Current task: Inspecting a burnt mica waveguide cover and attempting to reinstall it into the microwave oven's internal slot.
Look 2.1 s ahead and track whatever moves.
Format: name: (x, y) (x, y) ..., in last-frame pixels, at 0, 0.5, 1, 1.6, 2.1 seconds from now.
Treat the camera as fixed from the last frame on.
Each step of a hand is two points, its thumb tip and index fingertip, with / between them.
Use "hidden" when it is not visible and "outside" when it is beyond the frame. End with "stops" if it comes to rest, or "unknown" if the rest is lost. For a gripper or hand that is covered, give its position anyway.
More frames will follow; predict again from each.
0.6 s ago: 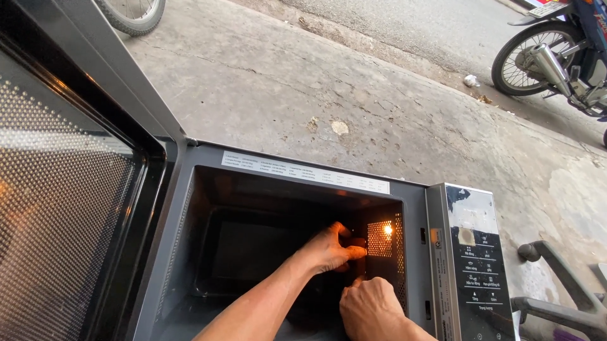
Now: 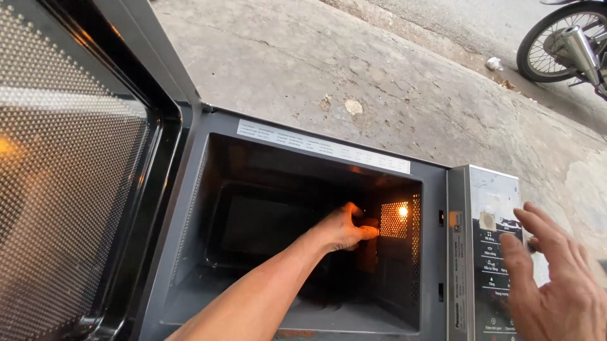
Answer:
left hand: (375, 233)/(361, 220) (374, 236)/(357, 219) (362, 246)/(351, 221) (348, 246)/(350, 221) (336, 253)/(348, 253)
right hand: (510, 245)/(518, 223) (479, 255)/(500, 230) (475, 253)/(494, 227) stops

